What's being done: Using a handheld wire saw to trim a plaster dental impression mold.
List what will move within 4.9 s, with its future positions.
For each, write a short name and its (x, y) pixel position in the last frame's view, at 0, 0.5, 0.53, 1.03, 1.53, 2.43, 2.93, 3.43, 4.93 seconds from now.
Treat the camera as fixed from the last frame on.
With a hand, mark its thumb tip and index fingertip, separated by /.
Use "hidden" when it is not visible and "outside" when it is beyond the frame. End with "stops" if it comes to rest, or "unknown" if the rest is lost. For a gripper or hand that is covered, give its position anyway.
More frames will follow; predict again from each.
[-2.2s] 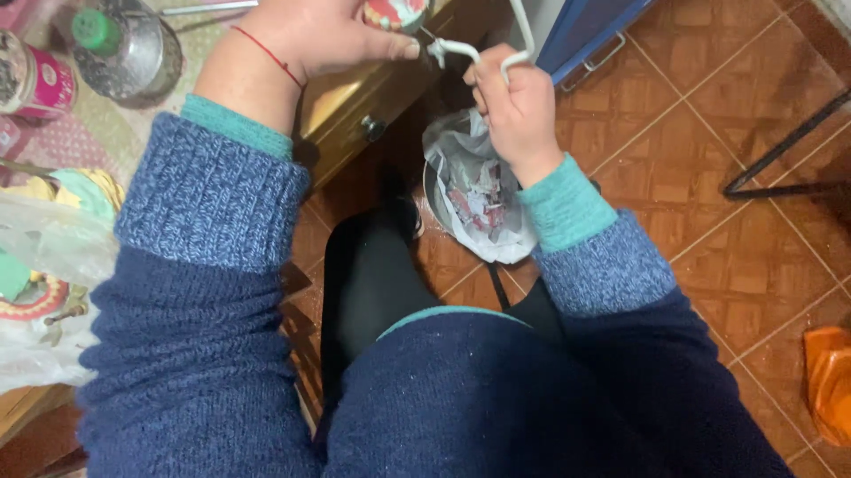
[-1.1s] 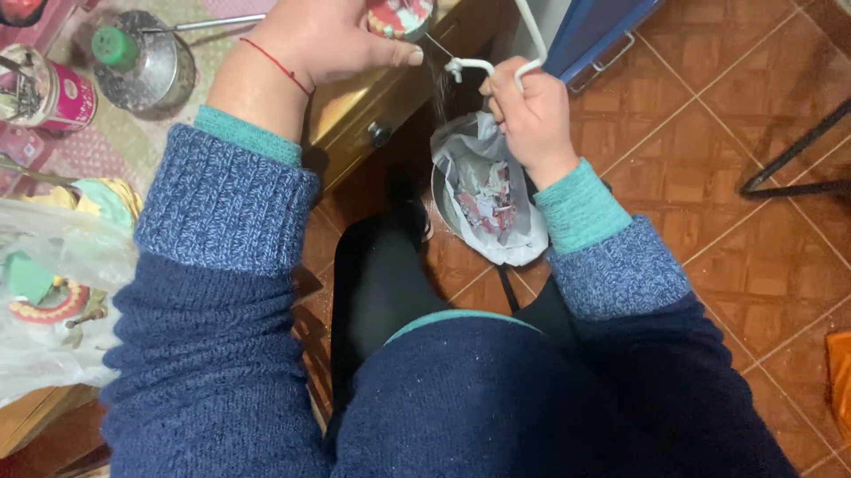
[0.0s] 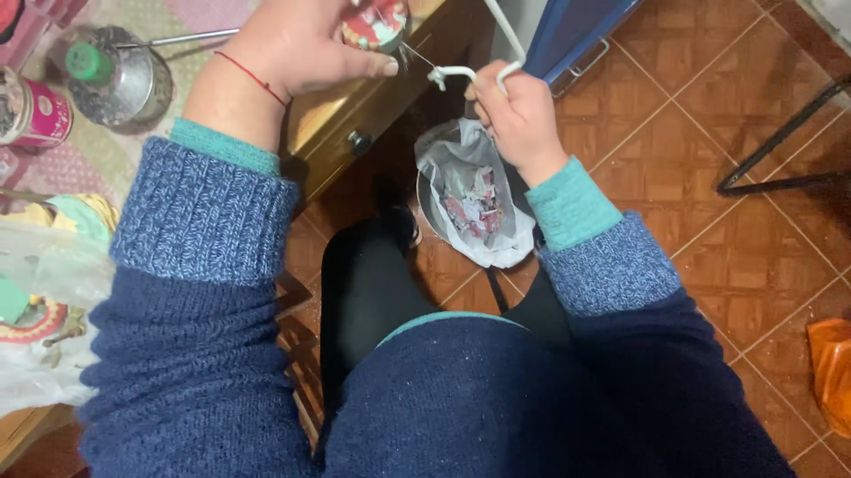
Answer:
white-framed wire saw: (479, 42) (478, 44) (478, 43) (474, 36) (472, 33) (465, 52) (460, 51) (462, 10) (456, 5)
plaster dental model with pink wax and full row of teeth: (375, 24) (372, 22) (373, 22) (370, 21) (375, 23) (387, 21) stops
left hand: (391, 70)/(388, 9) (388, 73)/(385, 10) (387, 72)/(385, 11) (388, 72)/(386, 10) (393, 74)/(392, 11) (402, 67)/(397, 4) (405, 59)/(391, 17) (403, 55)/(384, 13) (392, 51)/(373, 25)
right hand: (478, 74)/(472, 98) (481, 76)/(473, 99) (479, 75)/(472, 98) (473, 72)/(467, 95) (469, 64)/(464, 90) (462, 93)/(456, 111) (461, 91)/(455, 103) (424, 26)/(420, 1) (415, 2)/(420, 13)

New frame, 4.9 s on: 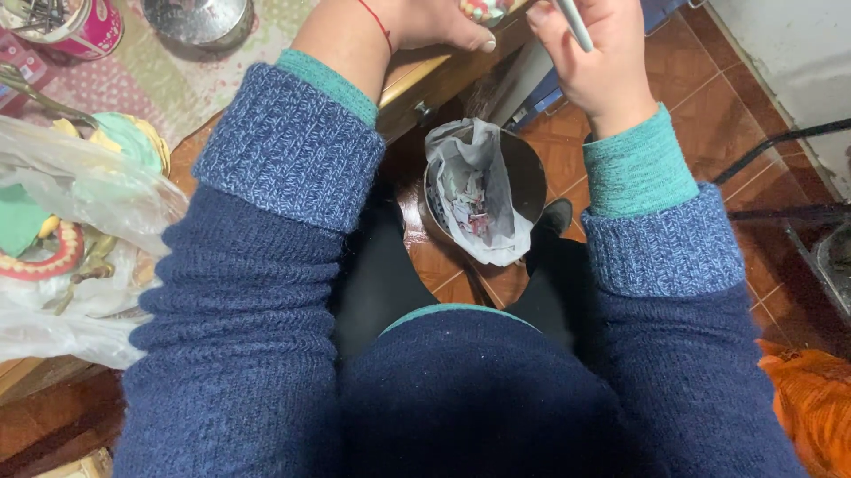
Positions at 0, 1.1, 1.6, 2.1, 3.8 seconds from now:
white-framed wire saw: (573, 23) (544, 24) (572, 26) (640, 30) (638, 100)
left hand: (484, 45)/(464, 14) (481, 50)/(477, 24) (480, 48)/(469, 8) unknown
right hand: (536, 7)/(533, 18) (521, 19)/(506, 15) (544, 19)/(529, 18) (608, 62)/(642, 17) (600, 164)/(589, 161)

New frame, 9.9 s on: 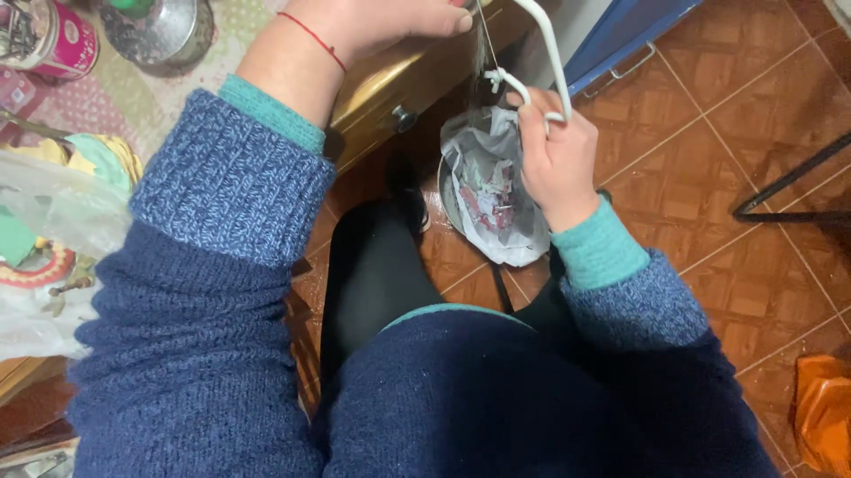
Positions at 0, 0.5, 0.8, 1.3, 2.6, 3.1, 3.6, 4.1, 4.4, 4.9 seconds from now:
white-framed wire saw: (529, 60) (525, 51) (528, 51) (523, 57) (521, 44) (529, 43) (575, 25) outside outside (444, 44)
left hand: (455, 19)/(455, 11) (457, 21)/(457, 14) (457, 13)/(462, 7) (456, 17)/(456, 13) (463, 18)/(461, 14) (455, 38)/(440, 17) (461, 40)/(437, 5) (456, 36)/(441, 13) (457, 33)/(448, 12) (454, 35)/(452, 28)
right hand: (527, 100)/(514, 90) (525, 96)/(516, 87) (523, 91)/(513, 81) (522, 103)/(512, 97) (522, 95)/(511, 89) (535, 90)/(528, 85) (556, 52)/(547, 45) (490, 10)/outside (479, 11)/outside (498, 17)/(485, 9)

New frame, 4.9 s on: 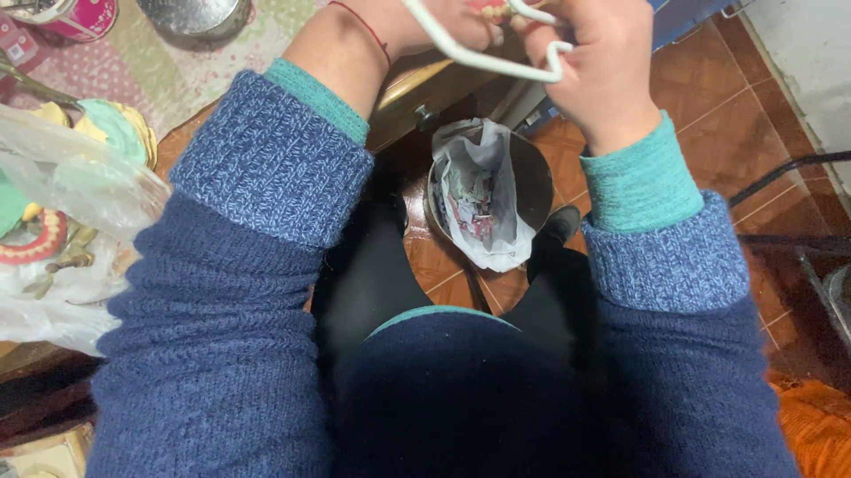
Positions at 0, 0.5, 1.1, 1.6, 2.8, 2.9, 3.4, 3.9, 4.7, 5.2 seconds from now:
white-framed wire saw: (489, 42) (717, 50) (742, 81) (769, 62) (777, 202) (764, 210) (814, 271) outside outside outside
plaster dental model with pink wax and full row of teeth: (489, 9) (544, 16) (641, 28) (652, 10) outside outside (516, 60) (587, 101) (670, 161) outside
right hand: (545, 26)/(536, 15) (711, 72)/(717, 50) (750, 101)/(728, 85) (753, 102)/(725, 100) (729, 259)/(710, 243) (725, 266)/(707, 250) (756, 294)/(740, 301) (789, 320)/(776, 338) outside outside

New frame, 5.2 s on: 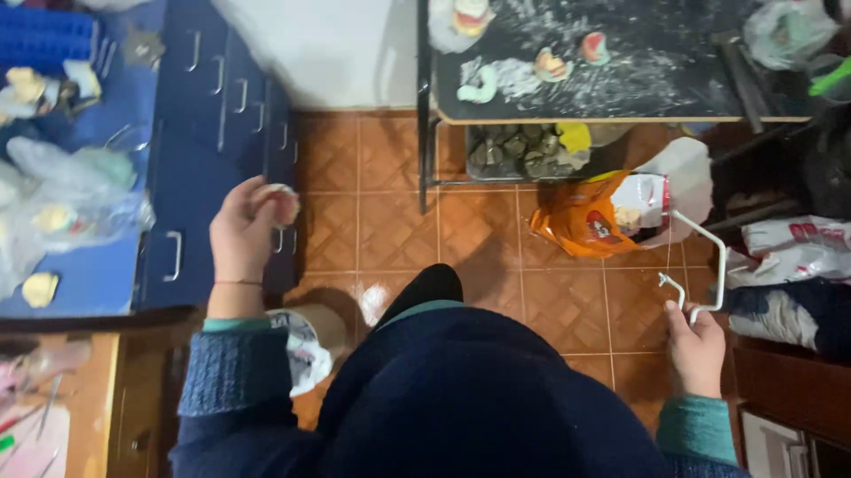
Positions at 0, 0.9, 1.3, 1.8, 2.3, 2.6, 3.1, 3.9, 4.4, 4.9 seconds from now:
white-framed wire saw: (693, 268) (782, 254) (824, 255) outside (836, 149) (843, 150) (839, 158) (767, 120) (630, 97) (585, 123)
plaster dental model with pink wax and full row of teeth: (277, 204) outside outside hidden hidden hidden hidden hidden hidden hidden
green plaster dental model with red wax plate: (594, 48) (594, 48) (594, 48) (594, 48) (594, 48) (594, 48) (594, 48) (565, 42) (313, 265) (135, 414)
left hand: (270, 204)/(261, 180) outside outside outside (517, 39)/(502, 43) (532, 47)/(528, 11) (562, 98)/(570, 26) (575, 69)/(554, 22) (339, 257)/(301, 264) (166, 399)/(124, 432)
right hand: (670, 307)/(668, 311) (744, 283)/(739, 291) (788, 281)/(785, 287) (834, 213)/(830, 214) (812, 181)/(801, 198) (818, 185)/(806, 197) (811, 192)/(804, 198) (756, 161)/(753, 172) (645, 136)/(651, 146) (606, 156)/(616, 170)

